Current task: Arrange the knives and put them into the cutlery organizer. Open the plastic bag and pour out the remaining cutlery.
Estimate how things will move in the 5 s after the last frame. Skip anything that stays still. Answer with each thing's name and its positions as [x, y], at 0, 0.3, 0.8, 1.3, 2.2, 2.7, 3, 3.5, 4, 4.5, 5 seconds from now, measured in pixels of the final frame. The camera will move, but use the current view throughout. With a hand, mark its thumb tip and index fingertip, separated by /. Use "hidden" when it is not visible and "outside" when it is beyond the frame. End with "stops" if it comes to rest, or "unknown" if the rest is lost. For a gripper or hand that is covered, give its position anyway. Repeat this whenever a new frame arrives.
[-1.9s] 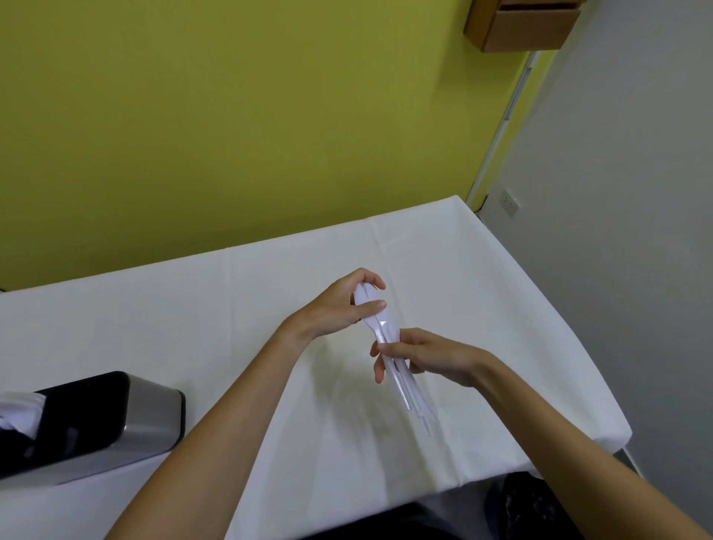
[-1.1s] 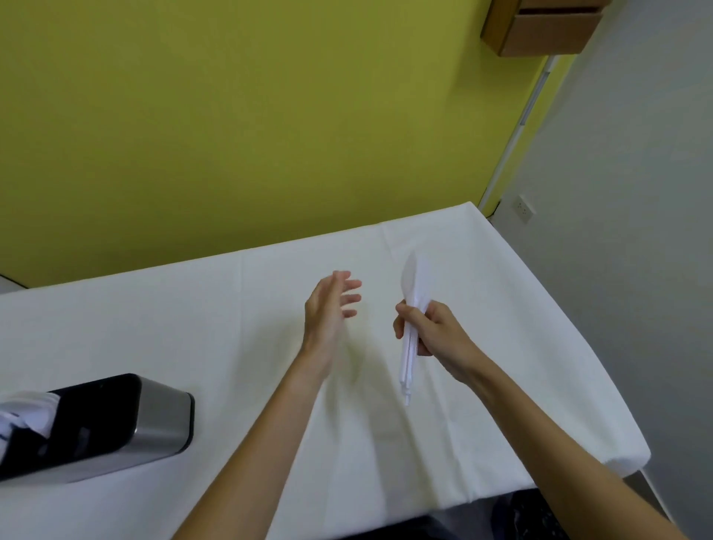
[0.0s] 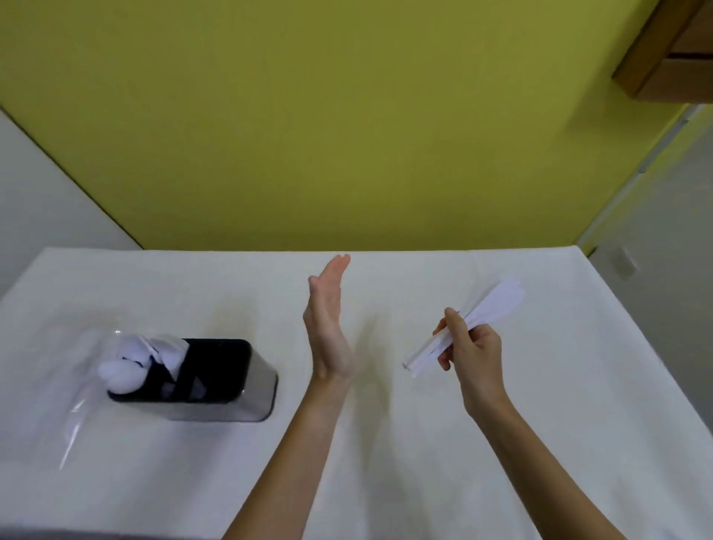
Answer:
bunch of white plastic knives: [466, 323] [322, 290] [197, 347] [184, 356] [197, 346] [201, 351] stops
clear plastic bag: [50, 395] [50, 395] [50, 395] [50, 395] [50, 395] [50, 395] [50, 395] [50, 395] [50, 395] [48, 405] [53, 418]
bunch of mixed white plastic cutlery: hidden [40, 394] [40, 394] [40, 394] [40, 394] [40, 394] [40, 394] [40, 394] [40, 394] [41, 404] [45, 417]
left hand: [313, 276]/[345, 253] [87, 245]/[142, 229] [79, 329]/[130, 326] [95, 339]/[155, 333] [99, 341]/[158, 334] [29, 378]/[89, 356] outside/[20, 393] outside [10, 395]/[9, 400] [12, 404]/[7, 395] [20, 411]/[26, 409]
right hand: [447, 310]/[437, 338] [298, 289]/[293, 317] [183, 364]/[203, 384] [186, 352]/[205, 308] [186, 335]/[190, 310] [156, 355]/[181, 310] [51, 370]/[77, 315] outside [77, 396]/[120, 372] [81, 404]/[93, 406] [89, 421]/[103, 417]

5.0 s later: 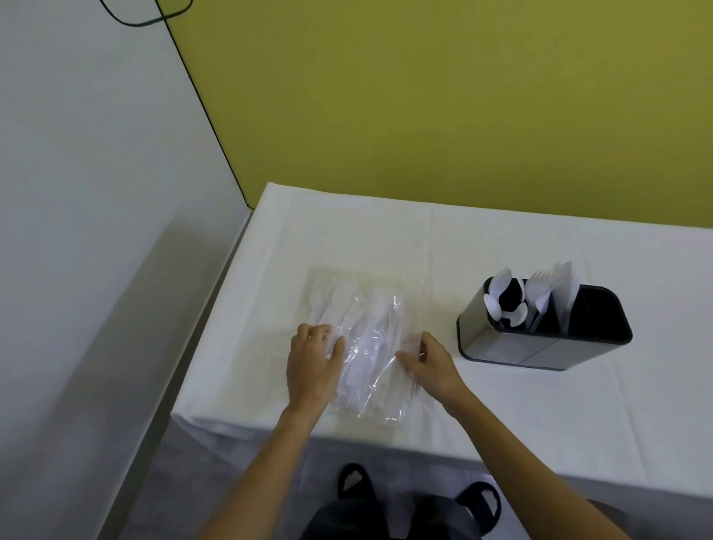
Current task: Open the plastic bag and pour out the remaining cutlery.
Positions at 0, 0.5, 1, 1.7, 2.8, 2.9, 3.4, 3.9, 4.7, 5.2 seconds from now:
clear plastic bag: [359, 347] [369, 344] [378, 335] [507, 157] outside outside outside outside outside outside
bunch of mixed white plastic cutlery: [356, 345] [360, 343] [373, 337] [481, 178] outside outside outside outside outside outside
left hand: [337, 337]/[334, 336] [362, 333]/[367, 341] [354, 290]/[365, 307] [443, 123]/[449, 146] outside outside outside outside [684, 339]/[669, 340] outside/[687, 293]
right hand: [398, 353]/[403, 352] [405, 354]/[425, 328] [393, 334]/[380, 337] [531, 164]/[506, 156] outside outside outside outside outside outside

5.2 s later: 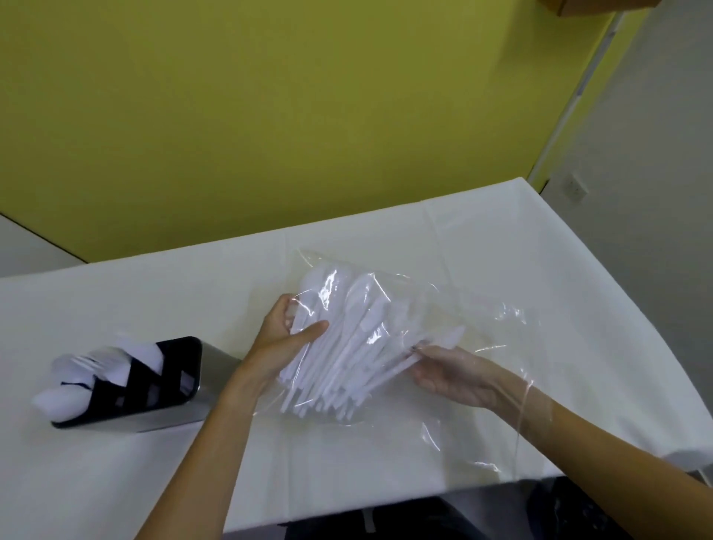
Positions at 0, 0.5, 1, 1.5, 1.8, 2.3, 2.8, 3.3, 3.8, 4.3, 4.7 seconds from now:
clear plastic bag: [401, 362] [396, 359] [387, 365] [372, 355] [363, 350] [357, 349] [352, 348] [370, 356] [364, 355] [345, 350] [346, 338]
bunch of mixed white plastic cutlery: [351, 345] [348, 351] [349, 361] [453, 353] [515, 329] [505, 322] [496, 324] [496, 324] [496, 324] [496, 324] [470, 333]
left hand: [327, 320]/[311, 305] [320, 333]/[306, 316] [316, 340]/[297, 320] [291, 345]/[273, 336] [282, 347]/[261, 337] [277, 350]/[255, 343] [277, 351]/[261, 347] [304, 331]/[302, 337] [287, 335]/[291, 337] [258, 332]/[255, 348] [248, 315]/[236, 303]
right hand: [411, 357]/[406, 355] [406, 325]/[393, 337] [387, 318]/[378, 325] [429, 313]/[447, 321] [488, 312]/[495, 321] [487, 313]/[522, 288] [450, 312]/[424, 319] [365, 350]/[362, 352] [362, 329]/[350, 336] [391, 304]/[377, 321] [432, 305]/[435, 311]

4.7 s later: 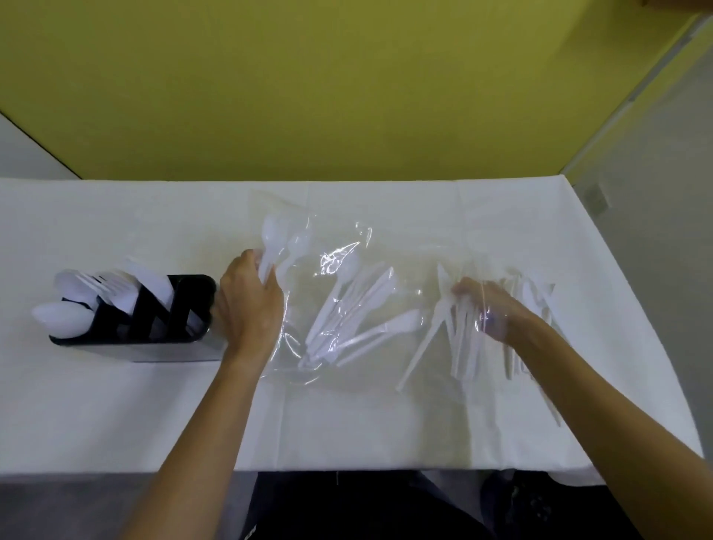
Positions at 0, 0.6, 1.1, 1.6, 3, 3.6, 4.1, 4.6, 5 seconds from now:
clear plastic bag: [362, 306] [347, 313] [342, 312] [334, 314] [332, 302] [331, 309] [329, 313] stops
left hand: [266, 264]/[254, 250] [254, 274]/[248, 259] [251, 281]/[244, 265] [258, 248]/[250, 286] [230, 239]/[229, 252] [237, 246]/[235, 260] [238, 243]/[229, 255] [230, 245]/[219, 255] [229, 244]/[222, 254]
right hand: [451, 289]/[454, 296] [474, 297]/[507, 270] [419, 338]/[437, 338] [423, 352]/[433, 349] [425, 310]/[417, 315] [401, 350]/[391, 326] [391, 339]/[385, 329] [476, 328]/[444, 328] [472, 337]/[435, 329]

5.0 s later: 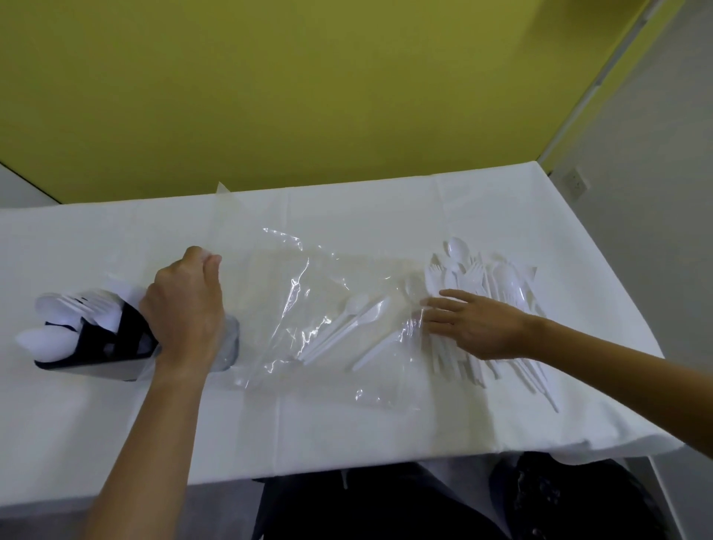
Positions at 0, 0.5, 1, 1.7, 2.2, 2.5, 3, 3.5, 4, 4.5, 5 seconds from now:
clear plastic bag: [312, 314] [306, 309] [288, 301] [217, 250] [188, 193] [197, 194] [231, 182] [258, 194] [148, 173] outside outside
left hand: [210, 255]/[204, 265] [214, 253]/[212, 264] [182, 219]/[177, 232] [101, 178]/[117, 193] [47, 115]/[77, 116] [79, 136]/[101, 139] [111, 161]/[119, 147] [243, 177]/[273, 190] [104, 161]/[135, 153] outside outside
right hand: [459, 325]/[423, 321] [358, 347]/[338, 328] [389, 364]/[378, 338] [369, 317]/[368, 298] [319, 236]/[295, 260] [320, 224]/[297, 227] [378, 159]/[387, 156] [304, 227]/[280, 225] [267, 195]/[257, 198] outside outside

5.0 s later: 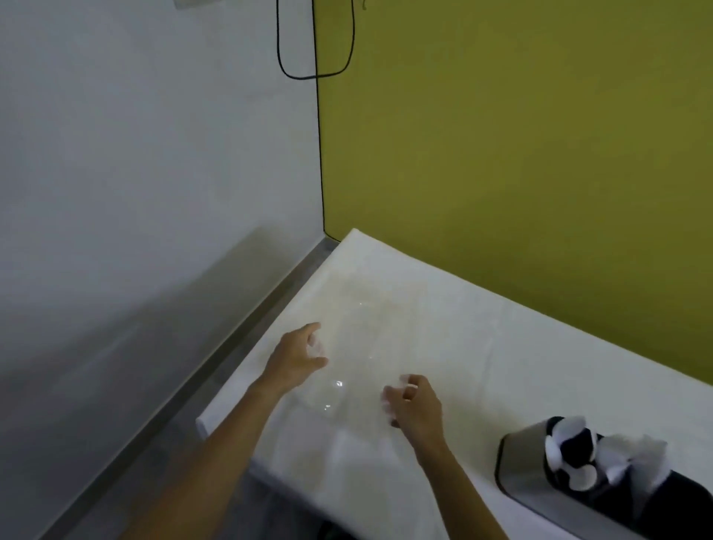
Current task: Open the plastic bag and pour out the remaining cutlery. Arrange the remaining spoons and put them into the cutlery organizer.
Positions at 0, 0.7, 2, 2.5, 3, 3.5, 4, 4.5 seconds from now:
clear plastic bag: [356, 367] [387, 381] hidden hidden hidden hidden hidden hidden
left hand: [327, 362]/[318, 326] [412, 280]/[399, 248] outside outside outside outside outside outside
right hand: [387, 391]/[398, 382] [470, 327]/[512, 302] outside outside outside outside outside outside

